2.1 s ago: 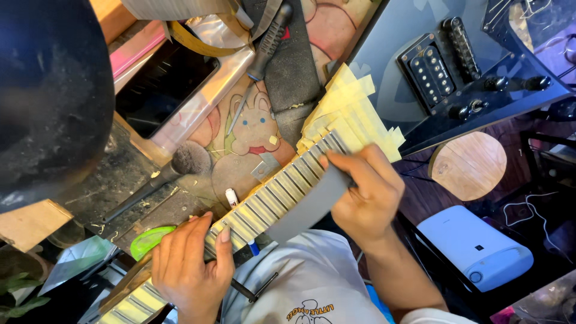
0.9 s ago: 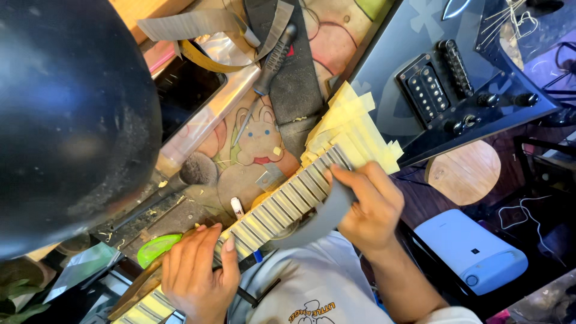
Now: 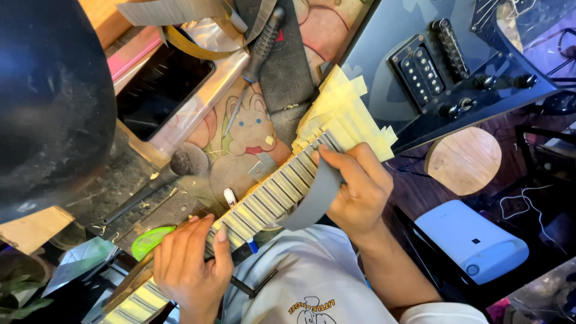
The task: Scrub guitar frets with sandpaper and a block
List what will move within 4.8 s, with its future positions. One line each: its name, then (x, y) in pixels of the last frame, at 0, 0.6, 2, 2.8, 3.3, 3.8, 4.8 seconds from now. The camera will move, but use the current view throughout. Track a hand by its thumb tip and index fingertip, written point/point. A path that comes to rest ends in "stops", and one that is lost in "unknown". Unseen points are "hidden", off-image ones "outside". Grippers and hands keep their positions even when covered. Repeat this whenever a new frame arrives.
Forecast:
grey sandpaper strip with yellow backing: (318, 196) (300, 191) (371, 274) outside outside outside outside
left hand: (218, 230)/(211, 220) (218, 231)/(211, 221) (215, 233)/(210, 222) outside outside outside outside
right hand: (319, 160)/(324, 157) (311, 149)/(312, 147) (361, 225)/(373, 222) outside outside outside outside

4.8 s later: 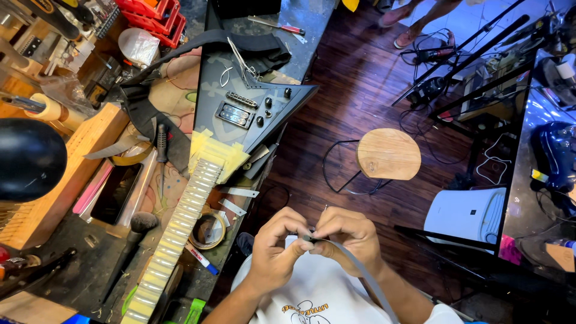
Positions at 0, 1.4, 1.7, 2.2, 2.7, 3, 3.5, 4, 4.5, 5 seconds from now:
grey sandpaper strip with yellow backing: (362, 270) (312, 264) (300, 207) (306, 231) (319, 258) (339, 273) (334, 275) (342, 269) (356, 272) (380, 235)
left hand: (308, 241)/(309, 237) (247, 269)/(255, 254) (235, 263)/(240, 250) (257, 254)/(254, 244) (258, 263)/(262, 266) (267, 265)/(272, 253) (275, 265)/(272, 255) (288, 254)/(286, 249) (317, 248)/(316, 239) (308, 226)/(307, 221)
right hand: (309, 248)/(314, 239) (262, 260)/(259, 256) (273, 239)/(267, 243) (267, 246)/(258, 242) (273, 264)/(274, 243) (274, 271)/(273, 248) (278, 266)/(277, 246) (288, 255)/(285, 245) (315, 259)/(317, 236) (322, 236)/(317, 223)

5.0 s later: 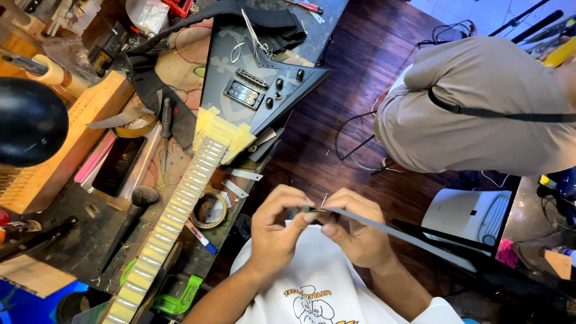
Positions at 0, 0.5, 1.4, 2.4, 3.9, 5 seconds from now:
grey sandpaper strip with yellow backing: (392, 231) (363, 160) (386, 211) (402, 274) (362, 237) (316, 265)
left hand: (316, 216)/(315, 211) (317, 223)/(321, 218) (323, 239)/(331, 232) (322, 220)/(320, 221) (317, 186)/(315, 186) (301, 207)/(300, 205)
right hand: (330, 228)/(325, 214) (353, 250)/(346, 214) (340, 268)/(336, 237) (325, 177)/(288, 178) (328, 194)/(319, 172) (312, 207)/(306, 210)

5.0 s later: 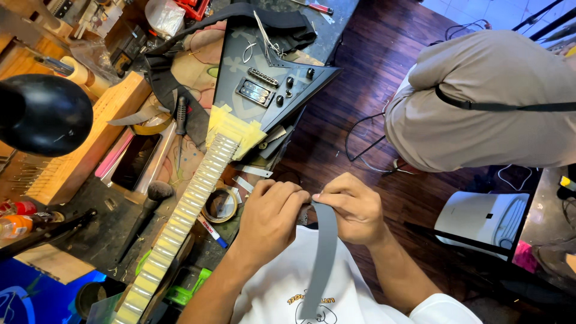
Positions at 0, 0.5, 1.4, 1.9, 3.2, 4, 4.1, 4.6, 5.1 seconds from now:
grey sandpaper strip with yellow backing: (324, 255) (339, 252) (325, 261) (301, 238) (218, 181) (241, 185) (238, 191) (233, 188) (230, 187)
left hand: (309, 199)/(309, 197) (299, 208)/(305, 206) (287, 212)/(290, 210) (207, 226)/(207, 224) (182, 287)/(140, 284) (174, 284)/(141, 283) (172, 284)/(140, 283) stops
right hand: (320, 198)/(314, 201) (307, 210)/(309, 210) (292, 223)/(295, 211) (265, 202)/(264, 201) (217, 153)/(216, 150) (232, 162)/(234, 158) (236, 164)/(236, 159) (230, 160)/(232, 155) (228, 161)/(230, 157)

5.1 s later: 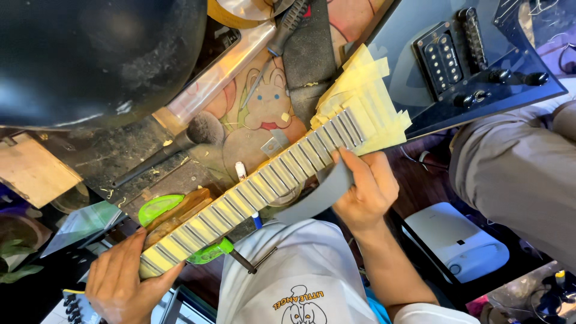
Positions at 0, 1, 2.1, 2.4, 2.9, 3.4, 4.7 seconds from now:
grey sandpaper strip with yellow backing: (324, 193) (308, 168) (319, 193) (301, 161) (339, 221) (338, 210) (296, 170)
right hand: (338, 150)/(344, 145) (328, 130)/(330, 124) (331, 145)/(333, 140) (327, 125)/(322, 122) (341, 168)/(357, 161) (340, 152)/(343, 151) (318, 127)/(323, 123)

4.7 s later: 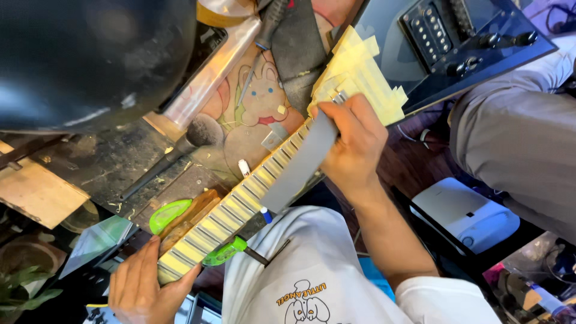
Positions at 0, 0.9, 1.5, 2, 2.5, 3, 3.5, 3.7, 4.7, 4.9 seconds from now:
grey sandpaper strip with yellow backing: (302, 162) (336, 189) (329, 184) (346, 196) (345, 182) (343, 189) (309, 155) (326, 176) (305, 156) (344, 186)
right hand: (319, 117)/(323, 112) (337, 134)/(343, 128) (330, 127)/(330, 122) (354, 146)/(356, 145) (342, 139)/(354, 138) (337, 131)/(338, 126) (319, 113)/(328, 109) (332, 122)/(332, 115) (343, 120)/(325, 113) (342, 136)/(342, 131)

